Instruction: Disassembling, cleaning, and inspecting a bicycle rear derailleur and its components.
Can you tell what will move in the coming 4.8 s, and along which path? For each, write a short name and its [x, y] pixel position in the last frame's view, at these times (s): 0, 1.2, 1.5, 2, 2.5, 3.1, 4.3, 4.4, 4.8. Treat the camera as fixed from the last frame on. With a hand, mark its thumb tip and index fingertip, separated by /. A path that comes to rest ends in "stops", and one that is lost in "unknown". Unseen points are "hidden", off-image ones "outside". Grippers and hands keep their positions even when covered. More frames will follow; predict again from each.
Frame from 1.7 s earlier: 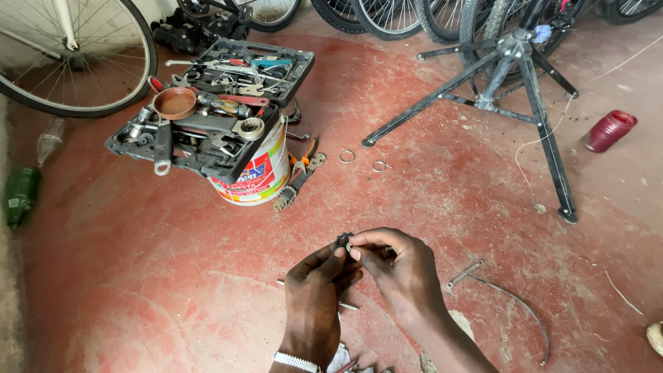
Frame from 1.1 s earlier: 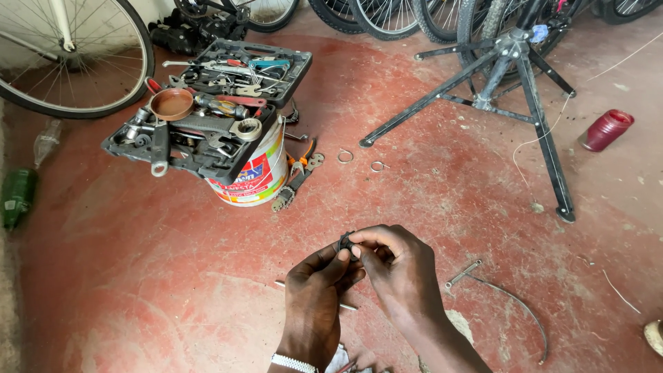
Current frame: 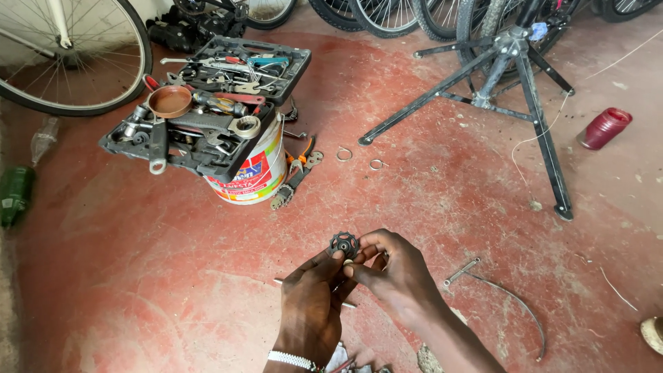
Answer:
black toothed jockey wheel: [344, 246] [359, 245] [351, 246] [349, 244] [347, 244] [346, 242] [363, 254] [366, 259] [347, 295]
small round metal pulley cap: [348, 263] [352, 250] [353, 247] [349, 244] [346, 244] [347, 242] hidden hidden hidden
left hand: [333, 258]/[344, 249] [345, 255]/[358, 250] [347, 255]/[354, 251] [346, 252]/[354, 249] [343, 250]/[356, 248] [345, 250]/[353, 246] [320, 266]/[336, 266] [320, 284]/[331, 284] [328, 308]/[335, 313]
right hand: [349, 275]/[354, 253] [359, 255]/[363, 253] [362, 255]/[359, 251] [359, 251]/[355, 239] [381, 220]/[362, 230] [355, 244]/[351, 237] [364, 256]/[380, 269] [367, 256]/[372, 268] [351, 289]/[351, 303]

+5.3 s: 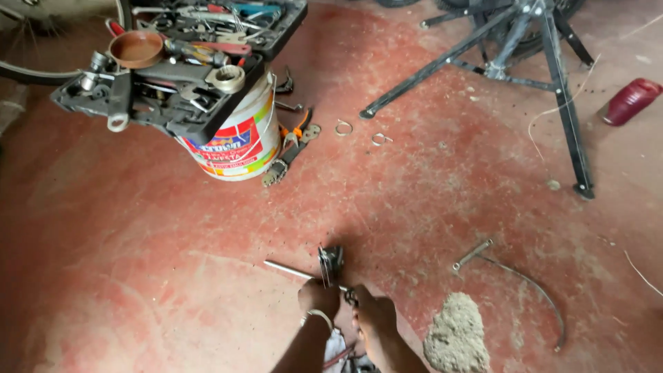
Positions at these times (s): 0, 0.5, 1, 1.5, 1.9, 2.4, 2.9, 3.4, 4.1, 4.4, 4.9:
black toothed jockey wheel: [351, 297] [403, 217] [452, 220] [437, 202] [427, 191] [416, 178] [444, 174] [407, 175] [409, 178] [415, 221] [433, 190]
silver and black rear derailleur: [330, 265] [334, 235] [425, 251] [440, 170] [420, 175] [401, 162] [319, 180] [330, 196] [328, 193] [358, 217] [337, 217]
left hand: [331, 280]/[330, 286] [363, 260]/[365, 249] [425, 314]/[400, 280] [405, 262]/[417, 226] [373, 266]/[393, 223] [349, 193]/[382, 192] [338, 206]/[323, 175] [386, 236]/[369, 204] [368, 228]/[363, 225] [372, 216]/[379, 229] [359, 215]/[359, 221]
right hand: [359, 286]/[355, 302] [415, 212]/[403, 228] [459, 221]/[442, 242] [443, 190]/[420, 208] [429, 191]/[407, 200] [403, 188]/[398, 195] [459, 181]/[440, 176] [422, 182]/[382, 181] [430, 183]/[410, 182] [428, 226]/[406, 222] [455, 199]/[426, 194]

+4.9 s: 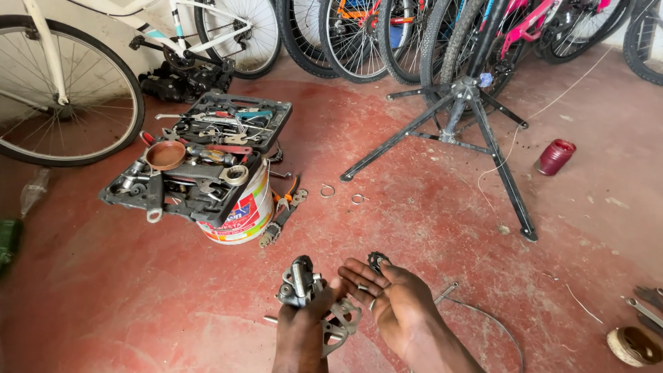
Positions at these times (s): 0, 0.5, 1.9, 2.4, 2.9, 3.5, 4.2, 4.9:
black toothed jockey wheel: [378, 263] [351, 258] [336, 271] [340, 268] [329, 300] hidden hidden hidden
silver and black rear derailleur: [311, 295] [297, 295] [307, 296] [304, 293] [283, 281] [294, 278] [311, 285] [288, 280]
small round metal pulley cap: hidden [352, 258] [336, 272] [339, 270] hidden hidden hidden hidden
left hand: [331, 284]/[332, 287] [322, 293]/[317, 290] [328, 289]/[335, 286] [318, 283]/[324, 282] [286, 268]/[300, 252] [294, 268]/[309, 249] [326, 280]/[337, 271] [304, 267]/[309, 271]
right hand: [391, 269]/[375, 266] [360, 259]/[351, 266] [338, 280]/[334, 269] [341, 275]/[334, 270] [339, 293]/[328, 289] [333, 303]/[328, 297] [343, 283]/[338, 278] [322, 315]/[318, 314]

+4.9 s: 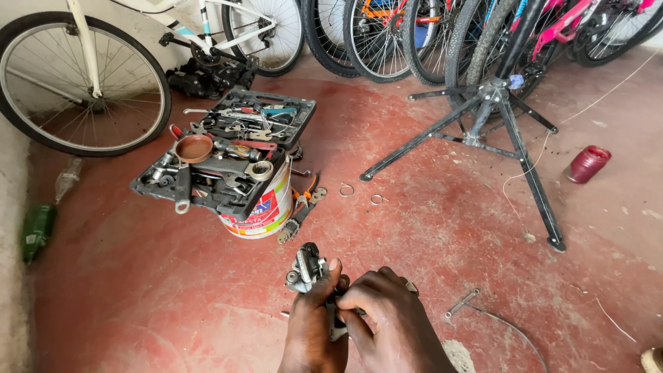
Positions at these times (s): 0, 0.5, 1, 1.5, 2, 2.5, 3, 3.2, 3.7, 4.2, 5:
black toothed jockey wheel: hidden hidden hidden hidden hidden hidden hidden hidden hidden [333, 292] [341, 271]
silver and black rear derailleur: [315, 280] [305, 283] [359, 270] [366, 270] [358, 284] [338, 278] [339, 281] [342, 283] [350, 286] [359, 289] [357, 286]
left hand: [330, 268]/[335, 272] [313, 265]/[323, 271] [334, 288]/[347, 284] [326, 293]/[329, 273] [334, 272]/[340, 267] [343, 288]/[343, 290] [342, 288]/[341, 289] [345, 291]/[342, 286] [348, 290]/[349, 288] [325, 290]/[330, 260] [333, 269]/[344, 262]
right hand: [349, 317]/[346, 316] [356, 337]/[334, 319] [397, 275]/[384, 281] [400, 276]/[387, 277] [377, 281]/[368, 285] [363, 290]/[353, 291] [362, 292]/[351, 294] [364, 289]/[353, 295] [367, 287]/[357, 291] [371, 283]/[364, 285] [375, 281]/[365, 285]

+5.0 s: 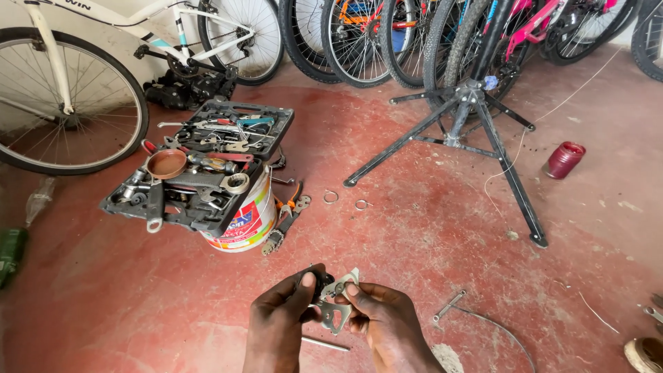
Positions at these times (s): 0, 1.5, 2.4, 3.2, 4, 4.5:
black toothed jockey wheel: [316, 283] [335, 287] [337, 277] [364, 279] [341, 273] [339, 276]
silver and black rear derailleur: [335, 297] [297, 286] [308, 281] [313, 266] [325, 273] [318, 275]
left hand: [308, 281]/[320, 273] [327, 294]/[318, 296] [326, 289]/[317, 284] [362, 303]/[366, 297] [329, 286]/[320, 276] [332, 293]/[323, 279]
right hand: [353, 291]/[343, 296] [352, 285]/[334, 282] [357, 280]/[342, 282] [365, 282]/[352, 270] [368, 272]/[351, 270] [362, 275]/[346, 279]

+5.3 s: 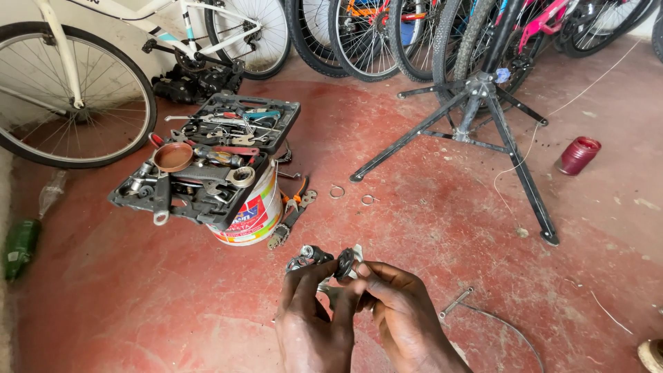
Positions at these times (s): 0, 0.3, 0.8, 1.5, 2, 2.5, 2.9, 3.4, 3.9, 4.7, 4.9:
black toothed jockey wheel: [345, 264] [330, 263] [338, 275] [343, 281] [336, 279] [338, 285] [332, 277] [338, 280] [339, 281] [345, 286] [350, 285]
silver and black rear derailleur: [321, 267] [335, 283] [327, 287] [336, 299] [335, 299] [339, 320] [341, 315] [344, 316] [342, 319] [345, 324] [349, 328]
left hand: [356, 282]/[337, 269] [327, 281]/[316, 269] [327, 286]/[328, 275] [332, 292]/[334, 278] [331, 293]/[330, 281] [338, 299]/[334, 290] [327, 289]/[325, 288] [331, 298]/[335, 287] [328, 297]/[335, 285] [337, 299]/[344, 295] [342, 298]/[344, 297]
right hand: [365, 275]/[350, 275] [366, 274]/[349, 271] [360, 277]/[343, 281] [362, 278]/[350, 285] [353, 281]/[337, 288] [356, 276]/[341, 291] [356, 283]/[343, 275] [353, 287]/[344, 287] [347, 296]/[342, 288] [354, 299]/[352, 289] [356, 299]/[353, 292]

